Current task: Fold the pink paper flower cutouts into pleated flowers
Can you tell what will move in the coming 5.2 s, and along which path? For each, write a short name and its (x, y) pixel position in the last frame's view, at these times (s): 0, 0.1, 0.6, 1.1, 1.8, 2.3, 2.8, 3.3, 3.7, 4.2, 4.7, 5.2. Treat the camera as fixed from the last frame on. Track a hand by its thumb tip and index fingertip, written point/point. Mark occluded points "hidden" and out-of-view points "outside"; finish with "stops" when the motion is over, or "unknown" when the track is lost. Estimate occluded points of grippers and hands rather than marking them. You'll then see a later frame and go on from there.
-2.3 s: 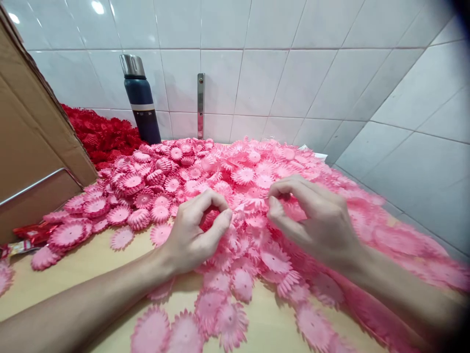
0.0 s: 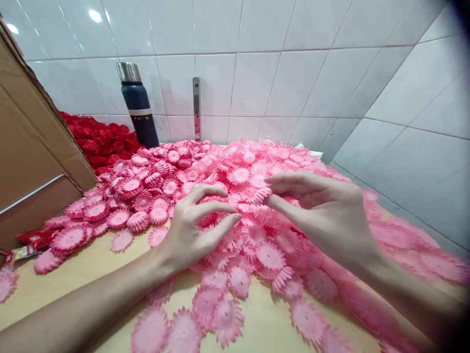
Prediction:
pink paper flower cutout: (259, 195) (252, 204) (243, 207) (242, 212) hidden hidden hidden hidden hidden hidden hidden hidden
pink pleated paper flower cutout: hidden hidden hidden hidden hidden hidden hidden (194, 160) (228, 198) (242, 216) (240, 210) (233, 214)
left hand: (239, 218)/(242, 217) (244, 227)/(249, 225) (234, 218)/(244, 205) (235, 217)/(241, 207) (186, 180)/(186, 163) (168, 173)/(164, 159) (168, 172)/(167, 161) (189, 171)/(184, 161) (219, 195)/(220, 193) (232, 204)/(234, 206) (238, 227)/(238, 204) (236, 232)/(232, 210)
right hand: (265, 199)/(262, 182) (258, 209)/(258, 201) (248, 217)/(241, 204) (249, 220)/(247, 204) (266, 196)/(277, 190) (190, 219)/(189, 219) (193, 191)/(179, 187) (200, 156)/(198, 158) (234, 203)/(229, 198) (249, 216)/(247, 217) (247, 224)/(245, 204) (242, 232)/(238, 222)

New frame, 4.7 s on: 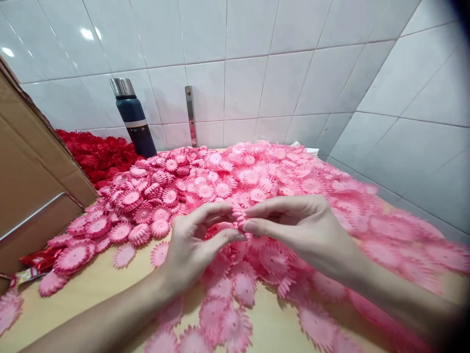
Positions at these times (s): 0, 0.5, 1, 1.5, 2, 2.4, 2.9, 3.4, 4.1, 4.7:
left hand: (238, 234)/(237, 211) (238, 239)/(232, 217) (236, 229)/(236, 217) (238, 236)/(242, 217) (237, 239)/(245, 208) (238, 236)/(245, 210) (244, 240)/(245, 211) (237, 235)/(245, 219) (240, 228)/(242, 227) (241, 229)/(245, 228)
right hand: (247, 232)/(243, 211) (242, 240)/(238, 231) (246, 227)/(238, 217) (243, 242)/(243, 220) (246, 240)/(248, 224) (247, 235)/(246, 233) (245, 234)/(247, 234) (252, 222)/(236, 221) (248, 229)/(235, 227) (244, 237)/(243, 226)

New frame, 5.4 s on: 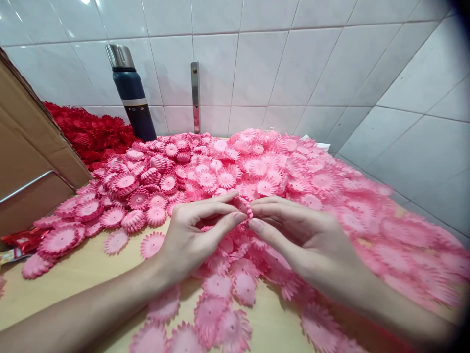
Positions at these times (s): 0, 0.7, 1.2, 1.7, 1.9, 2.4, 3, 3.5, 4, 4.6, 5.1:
pink pleated paper flower cutout: (244, 208) (246, 209) (247, 215) (255, 214) (253, 217) (250, 218) (255, 214) (251, 212) (246, 214) (249, 216) (252, 211)
left hand: (241, 219)/(247, 218) (241, 223)/(246, 223) (241, 223)/(246, 229) (239, 217)/(243, 221) (250, 233)/(249, 231) (248, 232)/(251, 241) (242, 223)/(246, 234) (239, 220)/(244, 231) (236, 219)/(242, 226) (244, 222)/(245, 236) (242, 216)/(243, 229)
right hand: (251, 227)/(241, 214) (257, 224)/(246, 221) (262, 229)/(252, 233) (276, 219)/(270, 227) (270, 231)/(268, 240) (266, 238)/(260, 247) (276, 217)/(271, 231) (262, 231)/(260, 232) (262, 222)/(253, 218) (261, 224)/(258, 224) (264, 215)/(266, 220)

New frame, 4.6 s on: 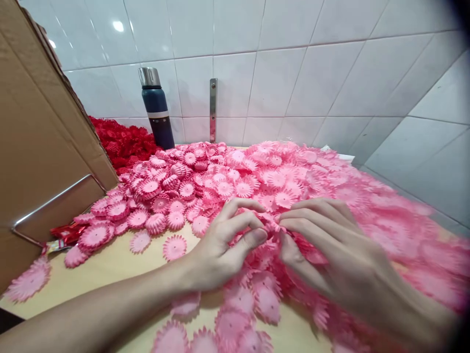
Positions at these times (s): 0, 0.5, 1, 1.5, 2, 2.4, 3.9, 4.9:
pink pleated paper flower cutout: (270, 226) (274, 221) (265, 228) (271, 214) (275, 215) (270, 219) hidden (264, 220)
left hand: (266, 231)/(267, 245) (263, 226)/(264, 238) (278, 246)/(258, 245) (263, 222)/(259, 242) (261, 218)/(257, 230) (261, 230)/(268, 235) (257, 214)/(250, 233) (260, 222)/(262, 233)
right hand: (283, 235)/(279, 235) (286, 226)/(288, 231) (276, 240)/(278, 251) (288, 217)/(296, 234) (295, 214)/(290, 226) (272, 224)/(277, 233) (352, 191)/(338, 166) (276, 234)/(266, 231)

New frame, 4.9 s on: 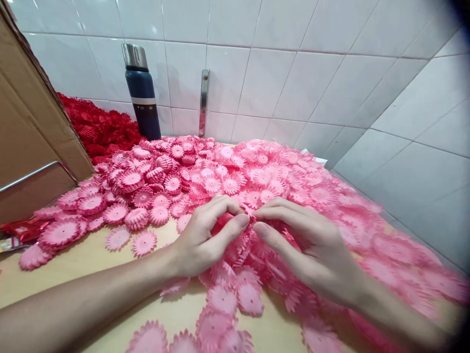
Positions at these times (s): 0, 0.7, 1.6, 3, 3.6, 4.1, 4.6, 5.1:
pink pleated paper flower cutout: (250, 216) (249, 218) (251, 221) (270, 213) (260, 223) (251, 223) stops
left hand: (246, 218)/(246, 228) (249, 227)/(246, 236) (247, 228)/(249, 240) (235, 213)/(235, 227) (234, 221)/(252, 234) (246, 223)/(250, 232) (253, 226)/(254, 230) (252, 226)/(251, 232)
right hand: (260, 229)/(251, 227) (259, 229)/(254, 237) (256, 233)/(252, 237) (280, 204)/(277, 213) (266, 218)/(262, 222) (256, 224)/(246, 225) (259, 224)/(248, 228) (259, 226)/(249, 228)

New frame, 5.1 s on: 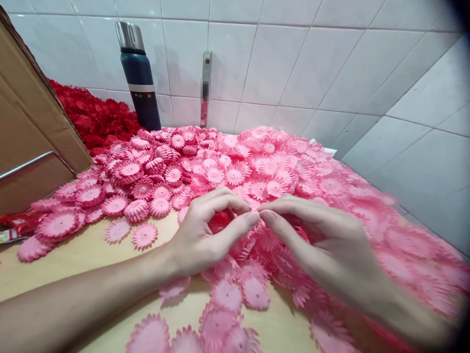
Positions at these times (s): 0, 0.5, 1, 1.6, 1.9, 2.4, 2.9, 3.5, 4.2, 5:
left hand: (258, 217)/(257, 224) (257, 215)/(259, 223) (253, 210)/(256, 217) (255, 214)/(256, 222) (262, 219)/(258, 221) (260, 215)/(256, 224) (256, 214)/(254, 225) (257, 213)/(252, 226) (248, 212)/(253, 217) (245, 212)/(254, 216)
right hand: (265, 218)/(255, 220) (265, 218)/(252, 216) (266, 218)/(258, 220) (266, 219)/(257, 220) (266, 218)/(258, 220) (268, 217)/(257, 217) (270, 214)/(262, 215) (266, 219)/(255, 216) (263, 222)/(249, 214) (258, 228)/(254, 222)

